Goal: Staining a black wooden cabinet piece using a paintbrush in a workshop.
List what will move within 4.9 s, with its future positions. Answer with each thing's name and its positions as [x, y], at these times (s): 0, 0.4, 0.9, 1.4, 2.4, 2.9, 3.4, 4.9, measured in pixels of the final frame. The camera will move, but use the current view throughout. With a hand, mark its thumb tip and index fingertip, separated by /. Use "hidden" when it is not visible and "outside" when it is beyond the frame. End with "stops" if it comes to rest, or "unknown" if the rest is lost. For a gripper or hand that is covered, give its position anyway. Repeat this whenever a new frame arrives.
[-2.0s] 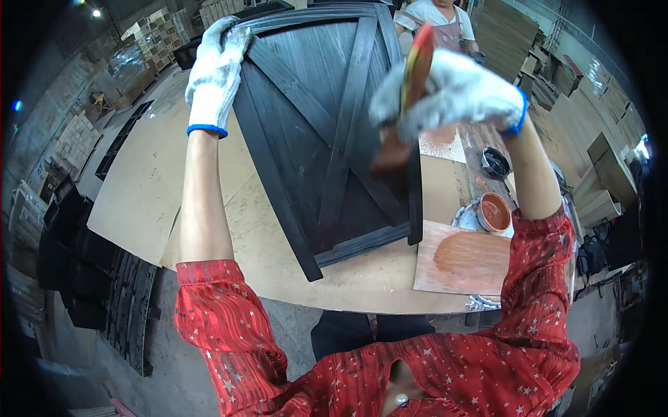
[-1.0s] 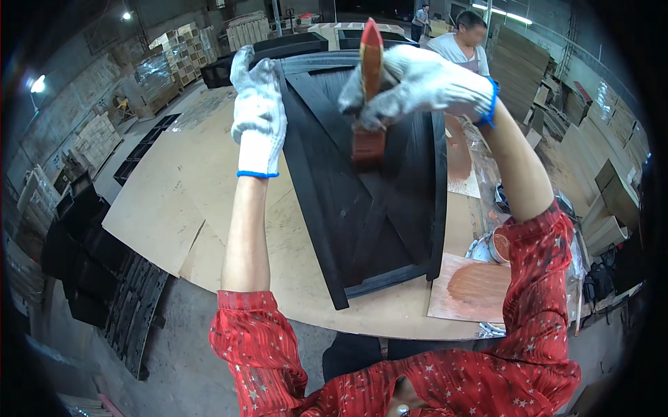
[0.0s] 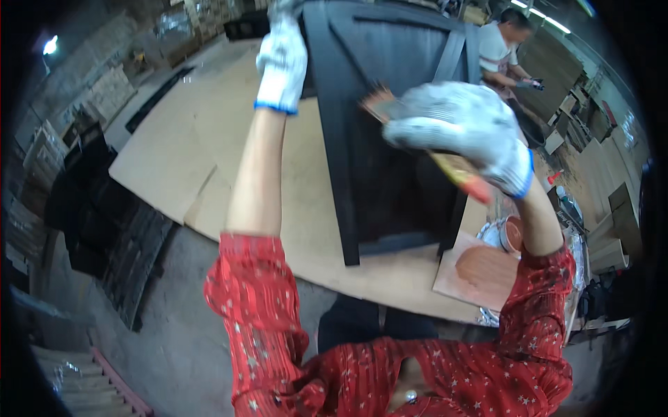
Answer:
black wooden cabinet piece: [391, 141] [387, 124] [386, 124] [397, 129] [392, 133] [379, 136] [385, 132] [371, 128]
red-tipped paintbrush: [428, 148] [375, 215] [377, 160] [368, 55] outside [462, 0] [511, 44] [525, 92]
left hand: [284, 31]/[283, 3] [292, 7]/[307, 8] [286, 8]/[302, 3] [304, 28]/[300, 4] [271, 16]/[291, 0] [278, 44]/[287, 8] [307, 12]/[296, 7] [285, 11]/[275, 5]
right hand: [424, 148]/[395, 131] [368, 238]/[357, 216] [370, 170]/[360, 154] [365, 60]/[351, 42] outside [467, 9]/outside [523, 53]/[524, 63] [517, 102]/[510, 85]

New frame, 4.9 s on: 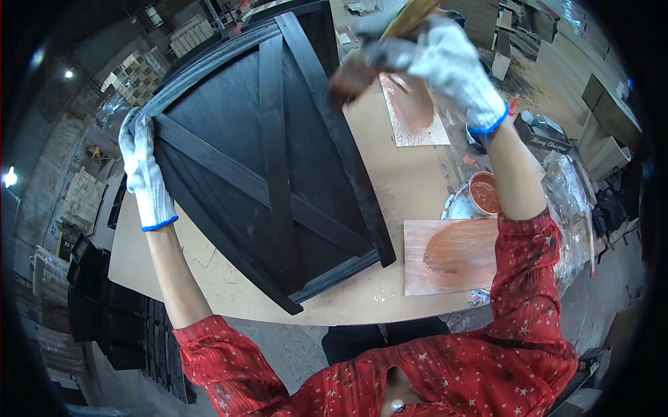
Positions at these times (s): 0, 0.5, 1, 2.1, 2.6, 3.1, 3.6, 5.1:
red-tipped paintbrush: [388, 44] outside [439, 147] [336, 216] [307, 207] [320, 149] [379, 248] [355, 291]
left hand: [137, 118]/[133, 110] [134, 136]/[125, 125] [136, 134]/[128, 123] [157, 103]/[147, 102] [152, 107]/[149, 102] [156, 102]/[150, 102] [156, 104]/[148, 103] [155, 98]/[149, 96]
right hand: [379, 67]/[368, 47] outside [411, 159]/[386, 130] [325, 227]/[300, 205] [288, 192]/[251, 187] [323, 177]/[273, 143] [366, 258]/[333, 244] [363, 301]/[334, 285]

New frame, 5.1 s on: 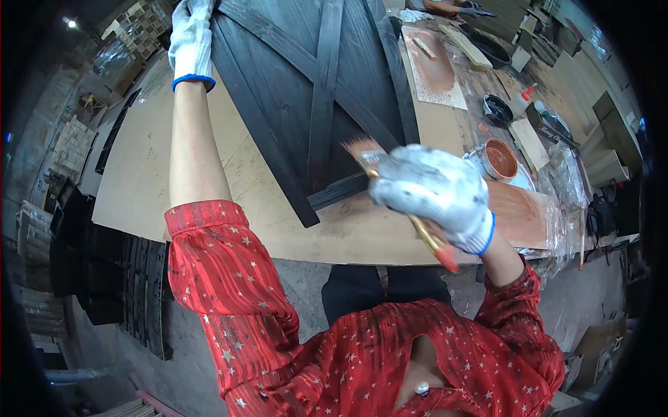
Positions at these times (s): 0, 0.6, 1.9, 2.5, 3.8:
black wooden cabinet piece: [318, 94] [325, 95] [320, 96] [321, 82] [325, 72]
red-tipped paintbrush: [402, 203] [397, 204] [423, 200] [332, 139] [508, 180]
left hand: outside outside outside [199, 4]/outside outside
right hand: [406, 217]/[382, 193] [405, 219]/[393, 182] [407, 204]/[415, 181] [326, 162]/[317, 135] [529, 187]/[524, 159]

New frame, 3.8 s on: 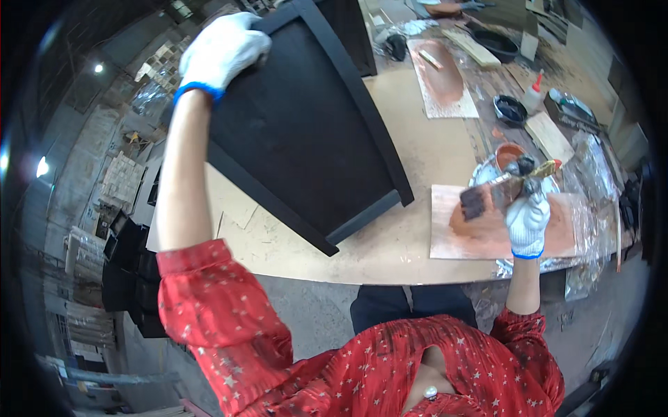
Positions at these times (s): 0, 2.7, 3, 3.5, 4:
black wooden cabinet piece: [303, 125] [287, 136] [283, 136] [279, 133] [289, 125]
red-tipped paintbrush: [509, 188] [495, 220] [514, 195] [472, 221] [453, 235]
left hand: [257, 51]/[257, 26] [164, 117]/[160, 97] [168, 116]/[157, 99] [166, 110]/[157, 94] [171, 95]/[174, 81]
right hand: [533, 191]/[525, 160] [506, 223]/[506, 211] [508, 199]/[510, 191] [476, 222]/[479, 207] [456, 239]/[458, 232]

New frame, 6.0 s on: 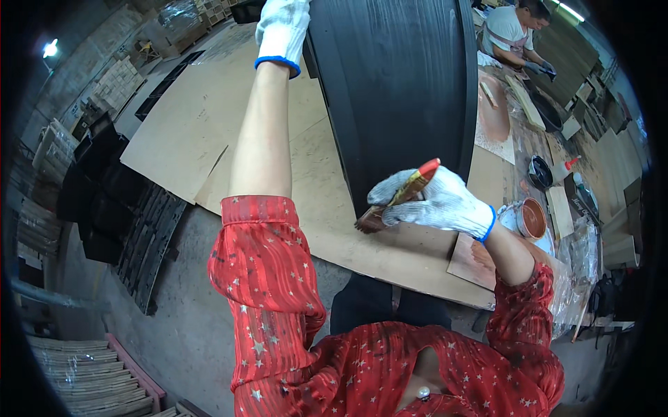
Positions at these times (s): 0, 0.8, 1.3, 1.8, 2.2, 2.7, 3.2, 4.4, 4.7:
black wooden cabinet piece: [397, 99] [398, 110] [408, 100] [406, 98] [400, 98] [395, 99] [389, 86] [377, 86] [387, 87]
red-tipped paintbrush: [397, 196] [412, 42] outside outside outside outside [540, 60] [534, 87] [532, 44]
left hand: outside [306, 1]/outside [301, 13]/outside outside outside outside outside outside outside
right hand: [393, 215]/[382, 196] [428, 58]/[400, 36] [461, 3]/outside outside outside outside [539, 67]/[539, 49] [530, 95]/[519, 72] [530, 48]/[528, 30]

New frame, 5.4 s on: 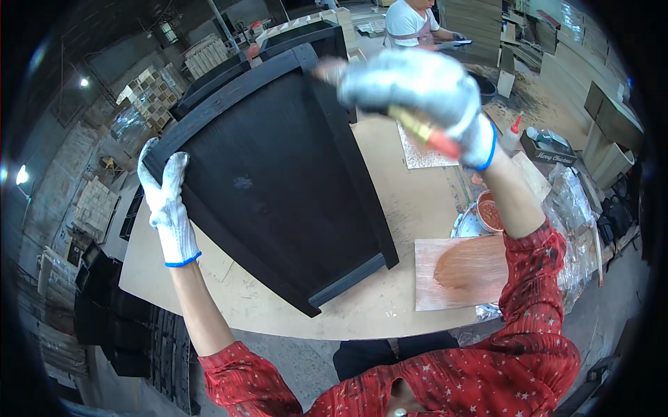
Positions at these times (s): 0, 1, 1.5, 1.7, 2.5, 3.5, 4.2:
red-tipped paintbrush: [386, 109] [398, 221] [314, 223] [294, 228] [294, 146] [372, 98] [347, 231]
left hand: [177, 153]/[155, 141] [186, 126]/[174, 121] [190, 121]/[181, 114] [183, 128]/[176, 118] [179, 154]/[167, 124] [164, 166]/[153, 135] [175, 157]/[170, 126]
right hand: [383, 112]/[359, 94] [403, 226]/[385, 218] [309, 244]/[296, 228] [295, 251]/[283, 236] [296, 170]/[280, 154] [370, 112]/[342, 94] [362, 240]/[338, 233]

